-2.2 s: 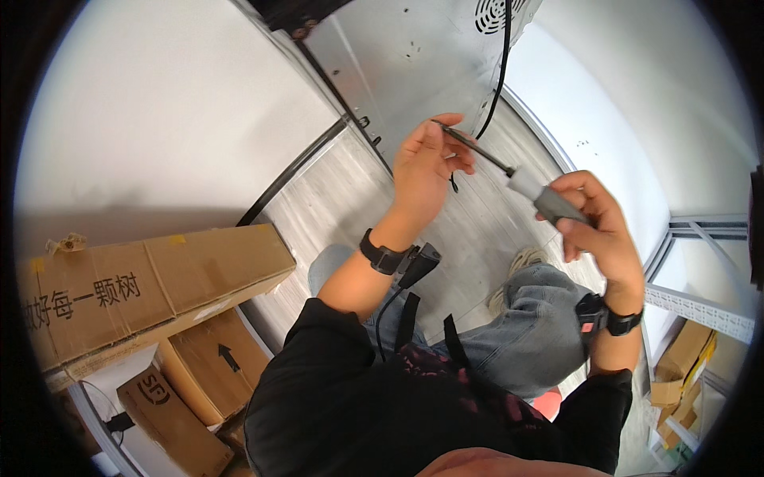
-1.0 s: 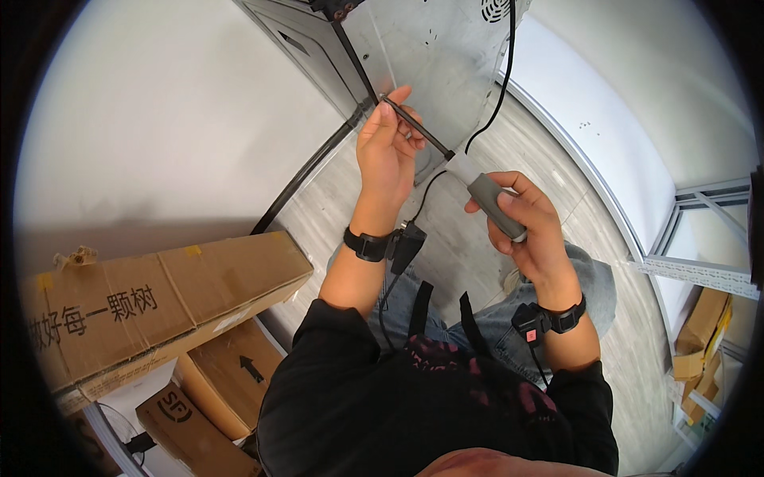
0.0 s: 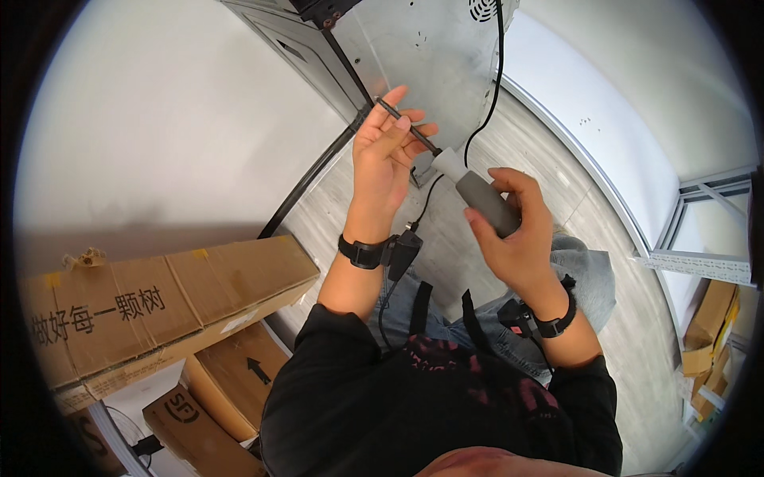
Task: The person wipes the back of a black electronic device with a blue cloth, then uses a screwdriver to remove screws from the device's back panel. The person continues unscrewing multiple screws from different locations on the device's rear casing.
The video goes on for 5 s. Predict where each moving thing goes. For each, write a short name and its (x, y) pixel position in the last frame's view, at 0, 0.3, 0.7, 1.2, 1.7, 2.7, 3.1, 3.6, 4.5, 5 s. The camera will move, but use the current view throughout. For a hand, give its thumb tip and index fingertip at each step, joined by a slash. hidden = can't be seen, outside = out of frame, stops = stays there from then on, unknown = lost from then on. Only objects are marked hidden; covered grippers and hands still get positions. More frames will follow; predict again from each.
gray-handled screwdriver: (452, 167) (454, 164) (453, 165) (454, 163) (448, 173) (445, 176) (437, 180) (443, 181) (628, 163) (601, 187)
small metal screw: (376, 99) (373, 98) (374, 101) (375, 100) (375, 100) (373, 101) (374, 99) (372, 99) (534, 115) (563, 123)
left hand: (403, 113)/(405, 90) (404, 115)/(407, 93) (408, 118)/(409, 94) (411, 118)/(409, 94) (403, 119)/(407, 100) (399, 117)/(404, 100) (397, 119)/(403, 102) (379, 112)/(398, 97) (547, 103)/(551, 105) (569, 123)/(568, 120)
right hand: (476, 210)/(493, 175) (479, 214)/(496, 172) (480, 209)/(499, 163) (485, 210)/(495, 162) (479, 213)/(481, 171) (476, 210)/(470, 179) (466, 224)/(454, 192) (464, 229)/(461, 195) (653, 190)/(639, 176) (609, 205)/(603, 197)

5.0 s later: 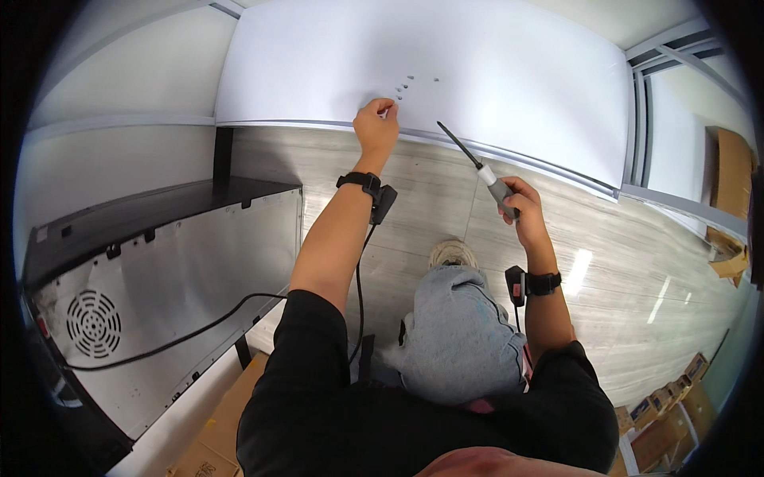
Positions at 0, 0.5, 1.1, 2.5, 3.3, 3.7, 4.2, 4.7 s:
gray-handled screwdriver: (486, 174) (454, 159) (256, 394) (245, 392) (247, 391) stops
left hand: (395, 104)/(392, 101) (368, 119)/(372, 112) (212, 362)/(216, 353) (200, 368)/(200, 352) stops
right hand: (509, 199)/(498, 185) (482, 179)/(468, 162) (272, 429)/(273, 407) (269, 411)/(256, 399) (275, 418)/(264, 390) (270, 417)/(263, 389) stops

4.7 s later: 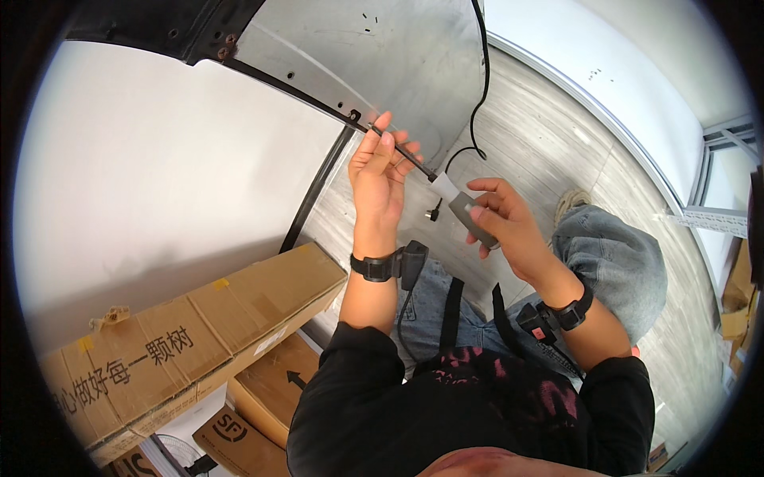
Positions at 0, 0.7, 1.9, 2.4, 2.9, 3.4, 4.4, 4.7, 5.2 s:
gray-handled screwdriver: (444, 187) (445, 189) (624, 104) (624, 114) (624, 113) (586, 78) (467, 183) (458, 180) (455, 179)
small metal screw: (368, 124) (365, 128) hidden (593, 83) hidden hidden hidden hidden hidden
left hand: (390, 132)/(389, 114) (362, 134)/(385, 118) (583, 59)/(585, 59) (597, 83)/(596, 81) (596, 89)/(599, 86) (550, 72)/(546, 65) (402, 147)/(411, 133) (395, 145)/(403, 132) (393, 145)/(401, 133)
right hand: (471, 216)/(470, 189) (470, 223)/(466, 196) (638, 114)/(629, 108) (631, 124)/(628, 120) (631, 122)/(627, 119) (602, 87)/(593, 77) (497, 200)/(479, 187) (490, 194)/(473, 183) (490, 183)/(469, 184)

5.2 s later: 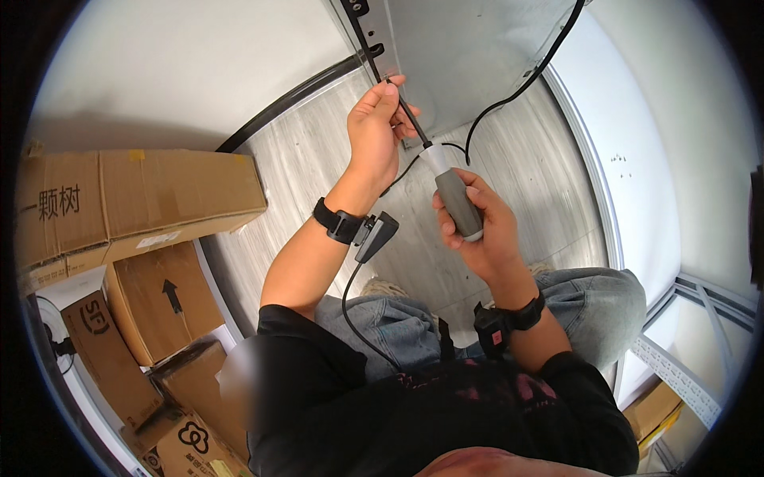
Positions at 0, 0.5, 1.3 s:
right hand: (472, 188)/(447, 175) (452, 196)/(453, 166) (448, 194)/(436, 176)

